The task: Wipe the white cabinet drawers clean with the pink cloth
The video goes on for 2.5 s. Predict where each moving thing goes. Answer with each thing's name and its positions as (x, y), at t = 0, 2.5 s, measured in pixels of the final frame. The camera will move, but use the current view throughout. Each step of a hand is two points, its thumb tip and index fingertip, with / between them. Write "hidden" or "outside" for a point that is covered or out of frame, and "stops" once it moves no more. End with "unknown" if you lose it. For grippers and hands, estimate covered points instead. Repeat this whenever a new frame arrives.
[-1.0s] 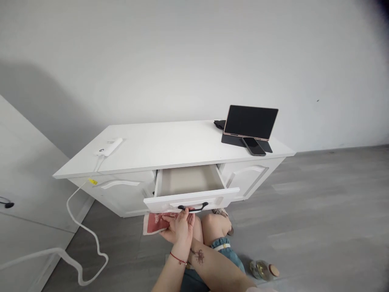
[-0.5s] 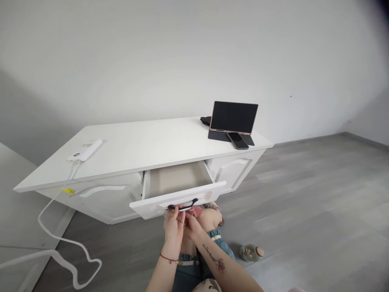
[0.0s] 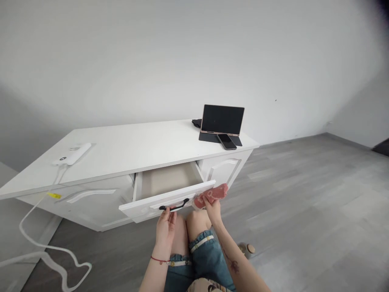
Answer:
pink patterned cloth: (211, 195) (222, 219)
white drawer with black handle: (170, 201) (165, 174)
left hand: (169, 209)/(168, 207) (165, 180)/(166, 180)
right hand: (204, 196)/(205, 194) (229, 211)/(219, 218)

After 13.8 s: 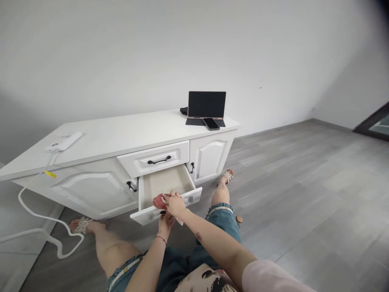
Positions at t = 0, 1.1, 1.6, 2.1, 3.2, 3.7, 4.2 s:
pink patterned cloth: (161, 201) (168, 199) (140, 218) (173, 207) hidden (144, 222) (168, 205)
right hand: (167, 204)/(163, 197) (174, 201)/(170, 198) (146, 225)/(141, 229) (180, 210)/(175, 211) unknown

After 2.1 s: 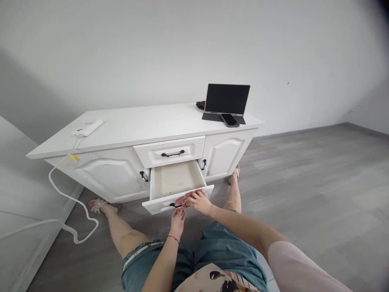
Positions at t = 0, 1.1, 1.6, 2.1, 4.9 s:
pink patterned cloth: (184, 200) hidden (154, 211) (179, 198) hidden
white drawer with black handle: (177, 201) (179, 199) (179, 200) (179, 199) (173, 172)
left hand: (183, 209)/(180, 208) (179, 204)/(178, 207) (157, 237)/(154, 236) (176, 207)/(175, 204) (175, 176)/(172, 176)

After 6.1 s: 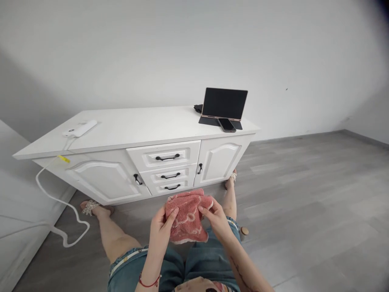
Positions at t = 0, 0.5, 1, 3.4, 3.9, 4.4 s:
pink patterned cloth: (187, 217) (183, 227) (177, 222) hidden hidden (198, 156)
white drawer with black handle: (165, 155) (165, 155) (165, 155) (164, 156) (166, 167) (167, 186)
left hand: (176, 210)/(172, 202) (171, 208)/(174, 205) (166, 213)/(165, 204) (165, 157)/(164, 156) (165, 170)/(166, 172) (168, 188)/(169, 192)
right hand: (199, 206)/(201, 206) (208, 202)/(210, 193) (182, 220)/(182, 202) unknown

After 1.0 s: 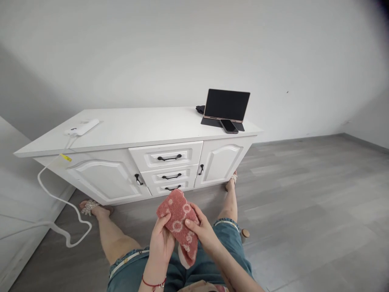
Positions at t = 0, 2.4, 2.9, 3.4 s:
pink patterned cloth: (181, 223) hidden hidden (202, 156)
white drawer with black handle: (167, 155) (166, 156) (168, 167) (170, 186)
left hand: (169, 214)/(168, 204) (168, 157)/(167, 156) (168, 170)/(169, 172) (171, 189)/(172, 192)

